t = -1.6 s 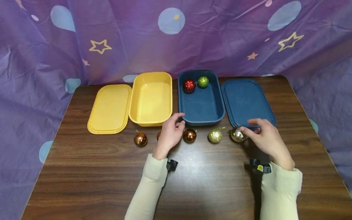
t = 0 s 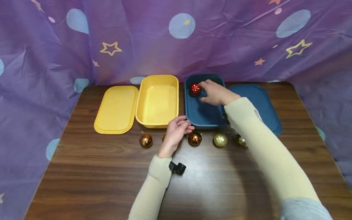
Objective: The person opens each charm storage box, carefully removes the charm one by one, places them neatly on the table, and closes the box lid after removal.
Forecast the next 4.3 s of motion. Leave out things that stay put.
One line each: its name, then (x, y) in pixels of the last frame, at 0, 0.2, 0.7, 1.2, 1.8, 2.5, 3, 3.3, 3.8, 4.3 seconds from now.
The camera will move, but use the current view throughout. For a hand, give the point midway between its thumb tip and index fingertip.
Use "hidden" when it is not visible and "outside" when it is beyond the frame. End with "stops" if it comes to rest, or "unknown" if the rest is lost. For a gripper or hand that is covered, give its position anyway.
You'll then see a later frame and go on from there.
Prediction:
red textured ball ornament: (195, 90) (194, 90) (194, 93) (195, 98) (198, 104) (202, 105) (204, 104) (207, 103) (222, 107) (242, 114)
right hand: (203, 92) (199, 92) (196, 94) (200, 97) (202, 104) (204, 107) (205, 106) (209, 105) (223, 107) (242, 113)

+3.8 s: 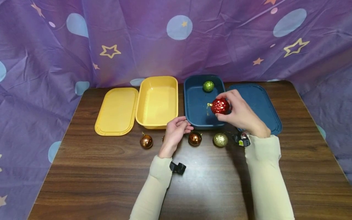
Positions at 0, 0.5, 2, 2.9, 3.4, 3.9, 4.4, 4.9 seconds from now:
red textured ball ornament: (220, 106) (241, 113) (280, 128) (279, 138) (278, 140) (276, 140) (274, 139) (273, 139)
right hand: (221, 107) (241, 113) (283, 128) (279, 136) (277, 139) (274, 137) (272, 137) (270, 136)

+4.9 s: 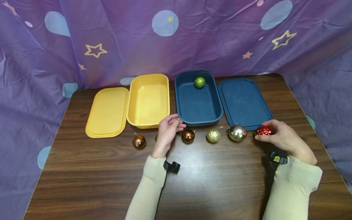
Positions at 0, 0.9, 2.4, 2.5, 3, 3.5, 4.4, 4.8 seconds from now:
right hand: (262, 129) (264, 128) (267, 110) (259, 107) (230, 91) (214, 83) (203, 85) (201, 85)

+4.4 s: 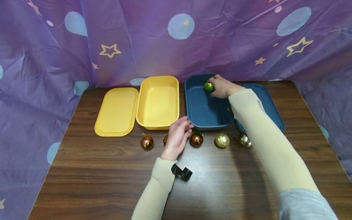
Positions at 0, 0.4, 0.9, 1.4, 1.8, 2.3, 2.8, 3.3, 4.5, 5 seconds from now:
green textured ball ornament: (209, 87) (208, 88) (208, 89) (207, 93) (207, 96) (206, 95) (207, 94) (210, 94) (238, 95) (259, 100)
right hand: (214, 89) (211, 89) (211, 91) (210, 92) (210, 94) (210, 94) (209, 95) (212, 95) (240, 96) (259, 101)

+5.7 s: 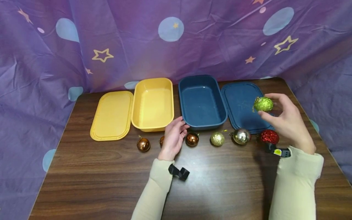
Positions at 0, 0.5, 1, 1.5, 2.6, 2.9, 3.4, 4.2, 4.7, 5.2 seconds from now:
green textured ball ornament: (264, 105) (269, 110) (276, 114) (287, 121) (294, 132) (293, 134) (292, 135) (290, 134) (288, 132) (288, 132)
right hand: (265, 104) (271, 111) (278, 113) (289, 118) (295, 130) (294, 131) (293, 133) (291, 130) stops

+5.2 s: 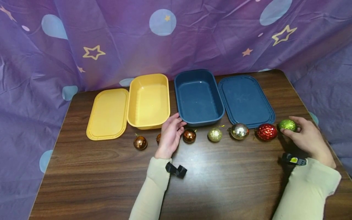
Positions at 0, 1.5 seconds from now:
right hand: (288, 123) (308, 116)

